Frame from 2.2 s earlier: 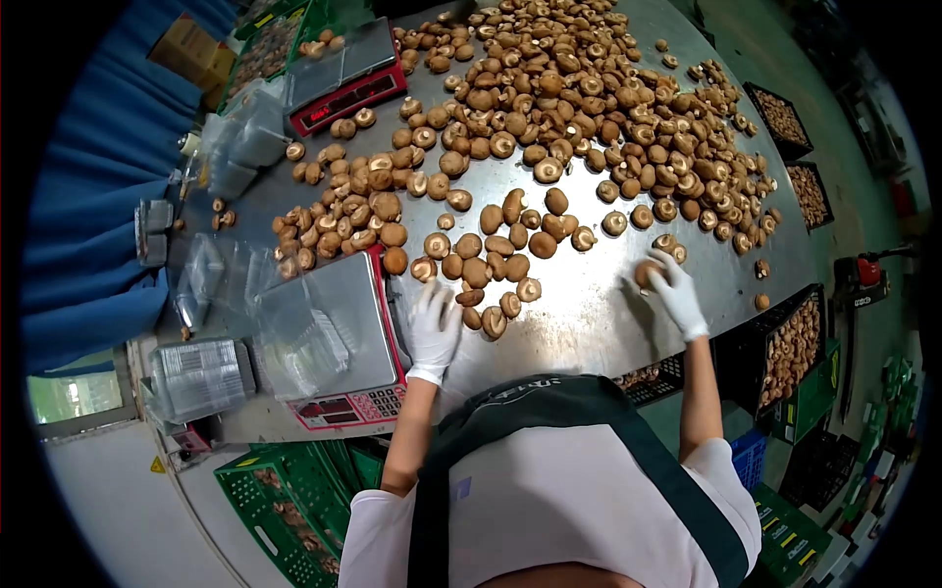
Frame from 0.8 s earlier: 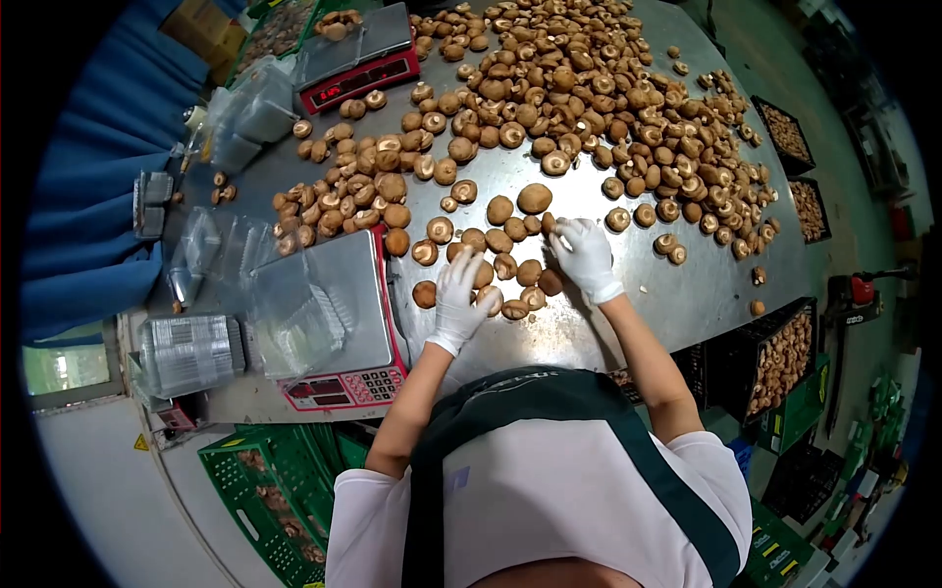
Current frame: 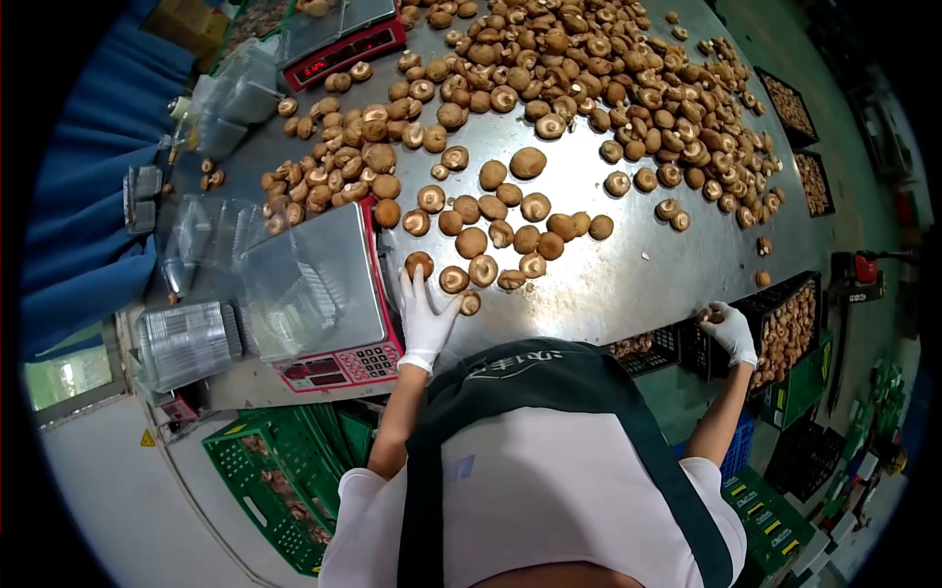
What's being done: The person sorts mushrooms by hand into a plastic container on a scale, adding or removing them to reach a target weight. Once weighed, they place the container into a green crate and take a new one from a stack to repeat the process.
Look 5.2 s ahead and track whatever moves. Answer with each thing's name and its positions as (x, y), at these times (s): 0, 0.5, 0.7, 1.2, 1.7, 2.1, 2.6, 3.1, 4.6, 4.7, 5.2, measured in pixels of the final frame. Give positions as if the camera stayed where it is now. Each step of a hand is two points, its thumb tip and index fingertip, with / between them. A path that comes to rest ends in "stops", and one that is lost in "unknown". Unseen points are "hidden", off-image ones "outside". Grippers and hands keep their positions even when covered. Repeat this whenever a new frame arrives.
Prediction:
small handful of brown mushrooms: hidden hidden hidden (628, 254) (497, 297) (551, 301) (631, 329) hidden hidden hidden hidden
brown mushroom with pale stem: (531, 265) (531, 265) (531, 265) (531, 265) (531, 265) (531, 265) (531, 265) (531, 265) (650, 328) (667, 346) hidden
left hand: (460, 300)/(416, 266) (459, 315)/(431, 283) (463, 292)/(444, 268) (463, 274)/(452, 248) (464, 296)/(449, 276) (467, 298)/(461, 277) (472, 301)/(462, 287) (515, 321)/(517, 317) (490, 283)/(465, 237) (491, 286)/(466, 236) (517, 262)/(486, 213)
right hand: (700, 318)/(707, 299) (589, 241)/(592, 214) (581, 214)/(584, 198) (626, 245)/(614, 235) (496, 303)/(500, 292) (556, 272)/(521, 287) (645, 313)/(618, 324) (583, 303)/(586, 283) (648, 311)/(645, 320) (660, 323)/(664, 313) (549, 259)/(559, 193)

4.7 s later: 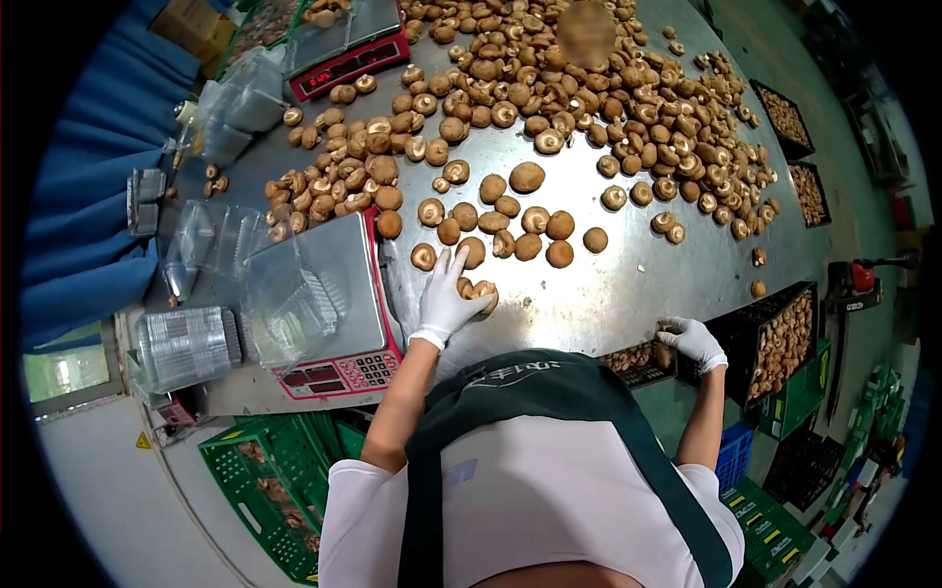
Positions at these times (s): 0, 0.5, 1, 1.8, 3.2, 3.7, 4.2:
clear plastic clamshell container: (297, 303) (297, 303) (297, 303) (297, 303) (297, 303) (305, 296) (321, 315)
bunch of brown mushrooms: hidden (521, 243) (524, 250) (487, 271) (279, 319) (286, 318) (308, 334)
left hand: (490, 297)/(466, 248) (516, 274)/(486, 225) (524, 280)/(507, 246) (482, 297)/(464, 260) (213, 349)/(208, 339) (264, 306)/(241, 290) (299, 338)/(266, 308)
right hand: (656, 334)/(660, 324) (547, 271)/(557, 207) (541, 285)/(539, 229) (509, 297)/(507, 229) (399, 288)/(397, 260) (321, 294)/(319, 253) (349, 280)/(349, 246)

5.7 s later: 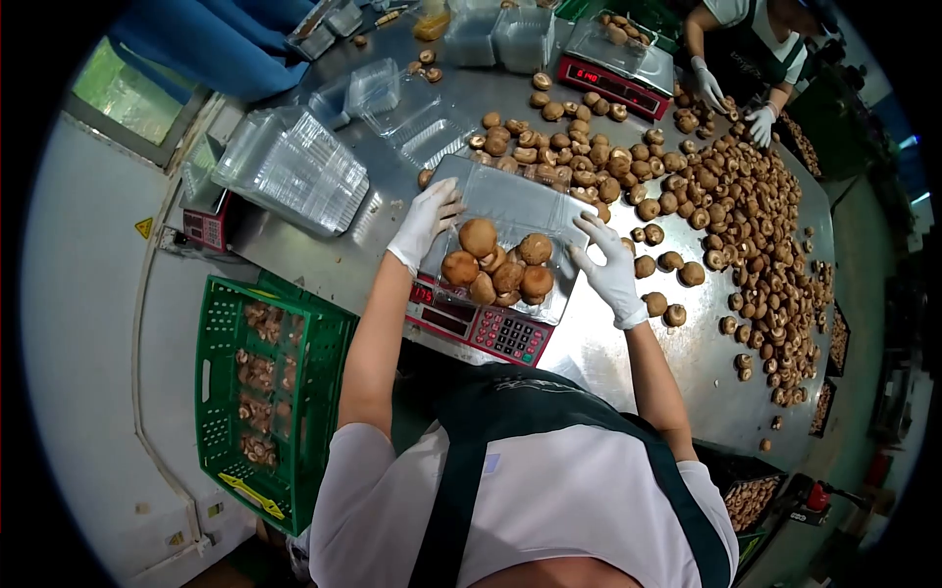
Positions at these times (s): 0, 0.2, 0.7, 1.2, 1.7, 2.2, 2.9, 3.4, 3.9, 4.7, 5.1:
clear plastic clamshell container: (503, 247) (506, 244) (498, 266) (495, 273) (467, 341) (353, 352) (290, 424) hidden hidden hidden hidden
clear plastic clamshell container: hidden hidden hidden hidden hidden hidden hidden (301, 157) (412, 131) (479, 210) (500, 227)
bunch of brown mushrooms: (497, 266) (497, 266) (496, 264) (490, 274) (458, 343) (341, 360) (291, 422) hidden hidden hidden hidden
left hand: (447, 181)/(454, 182) (419, 171)/(445, 168) (437, 291)/(442, 289) (437, 322)/(434, 310) (415, 333)/(386, 318) (298, 372)/(314, 346) (260, 412)/(249, 418) (287, 166)/(281, 160) (421, 160)/(425, 142) (452, 247)/(461, 240) (522, 277)/(527, 244)
right hand: (572, 251)/(577, 223) (598, 254)/(598, 238) (554, 302)/(556, 301) (548, 311)/(553, 301) (525, 309)/(520, 305) (427, 392)/(421, 374) (444, 365)/(445, 357) (494, 365)/(495, 357) (546, 386)/(547, 384) (605, 380)/(604, 376) (733, 367)/(737, 367)

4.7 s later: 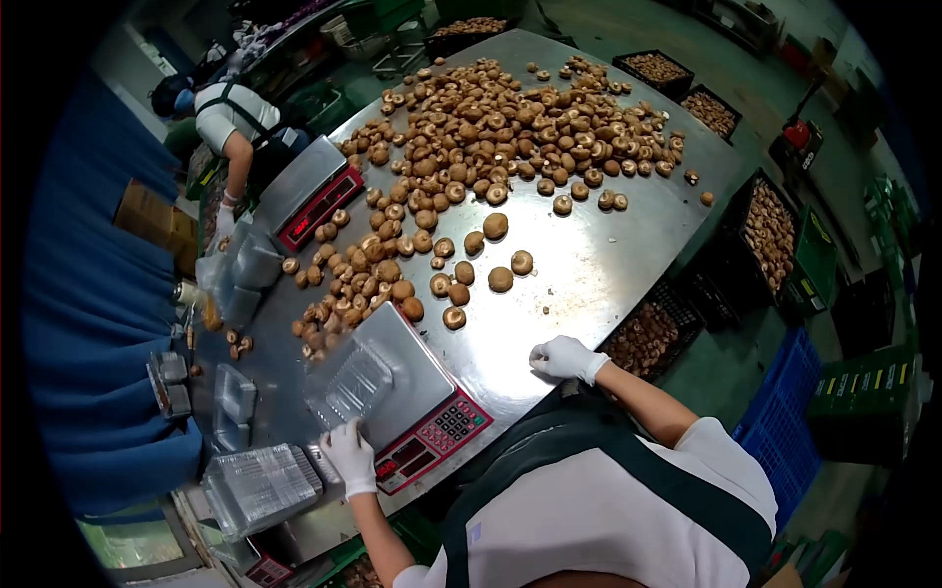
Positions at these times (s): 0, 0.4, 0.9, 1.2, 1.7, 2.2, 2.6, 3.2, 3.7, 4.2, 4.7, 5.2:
clear plastic clamshell container: (353, 385) (371, 373) stops
heap of brown mushrooms: hidden hidden (574, 156) (581, 145) (551, 167) (508, 217) (481, 258) (508, 249) (505, 309) (504, 316) (515, 318) (504, 325)
left hand: (356, 431)/(354, 422) (392, 402)/(368, 385) (541, 203)/(525, 171) (581, 156)/(566, 119) (554, 173)/(543, 141) (493, 229)/(486, 201) (475, 273)/(454, 254) (526, 255)/(502, 230) (524, 333)/(506, 309) (503, 310)/(459, 296) (525, 338)/(485, 313) (496, 343)/(468, 326)
right hand: (532, 364)/(533, 360) (598, 218)/(604, 211) (616, 147)/(628, 142) (599, 135)/(601, 127) (555, 148)/(552, 138) (516, 193)/(515, 178) (508, 246)/(501, 220) (562, 210)/(569, 192) (532, 313)/(518, 288) (535, 222)/(529, 204) (544, 267)/(532, 248) (527, 296)/(514, 287)

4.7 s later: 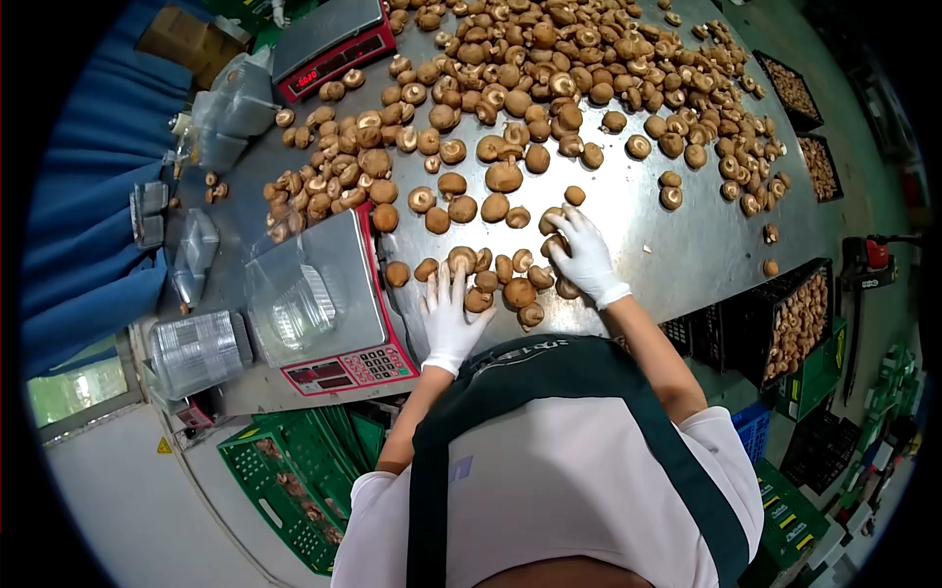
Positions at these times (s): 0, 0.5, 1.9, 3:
heap of brown mushrooms: (493, 279) (479, 279) (542, 274) (491, 280)
left hand: (492, 310)/(459, 265) (456, 302)/(433, 274) (554, 253)/(553, 226) (514, 312)/(502, 264)
right hand: (553, 245)/(550, 216) (518, 263)/(509, 245) (745, 188)/(727, 181) (593, 218)/(605, 195)

